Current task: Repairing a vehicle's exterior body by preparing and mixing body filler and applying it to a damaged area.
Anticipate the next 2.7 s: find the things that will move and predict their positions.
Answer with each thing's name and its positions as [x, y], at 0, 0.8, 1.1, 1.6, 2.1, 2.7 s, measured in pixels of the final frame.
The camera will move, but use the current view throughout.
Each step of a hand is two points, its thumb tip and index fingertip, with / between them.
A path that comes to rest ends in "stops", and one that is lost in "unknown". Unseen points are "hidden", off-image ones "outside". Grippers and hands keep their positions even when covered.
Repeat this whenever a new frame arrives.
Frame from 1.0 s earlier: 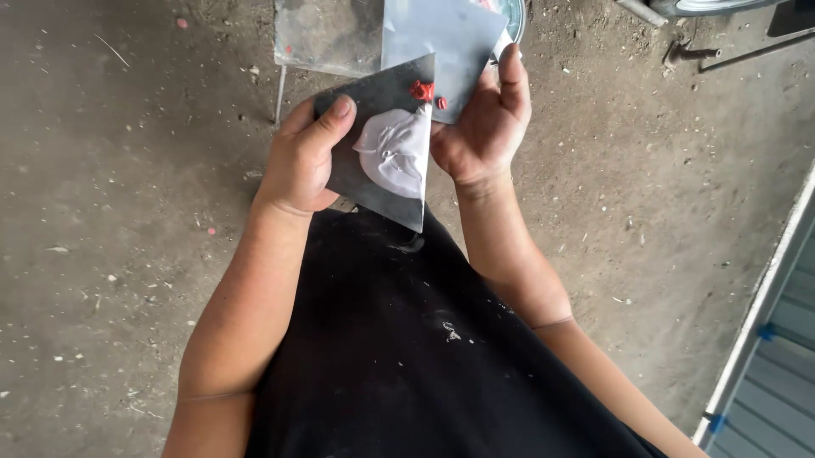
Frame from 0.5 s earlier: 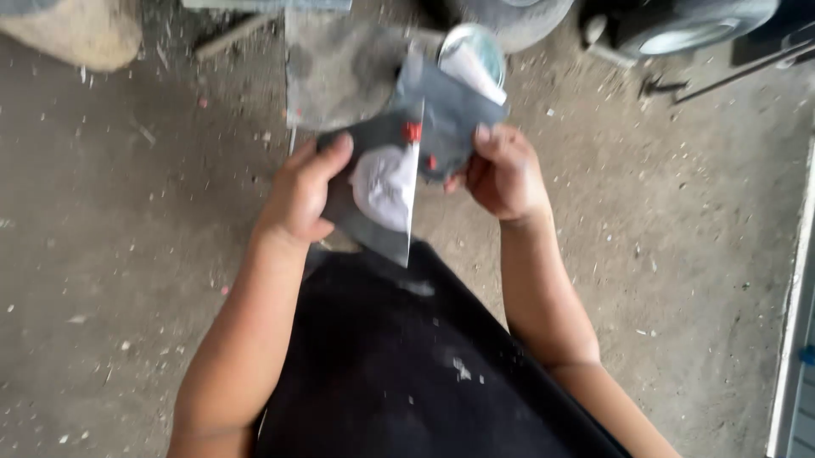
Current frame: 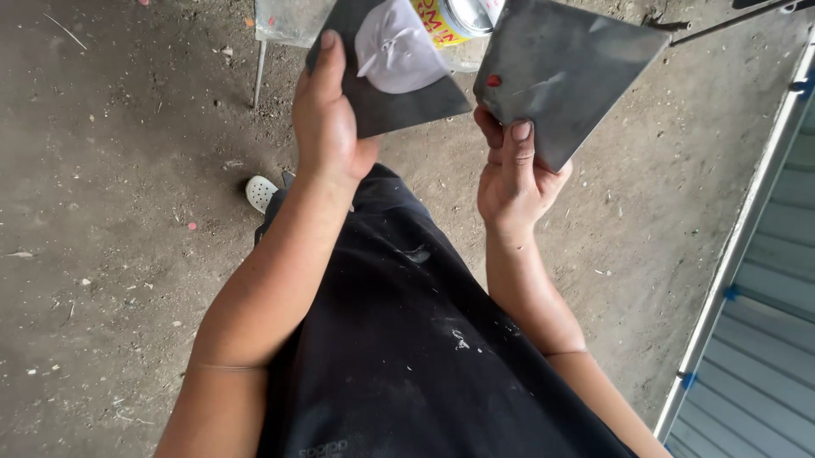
metal mixing plate with body filler: [386, 61] [360, 20] [322, 9] [271, 10] [256, 18] [294, 53]
gray metal filler spreader: [564, 74] [524, 60] [504, 81] [522, 70] [435, 88] [363, 71]
left hand: [332, 42]/[358, 23] [280, 8]/outside outside outside [178, 8]/outside [231, 43]/[267, 24]
right hand: [527, 127]/[534, 93] [504, 115]/[506, 88] [549, 83]/[539, 69] [585, 64]/[517, 35] [441, 134]/[413, 60] [377, 116]/[344, 59]

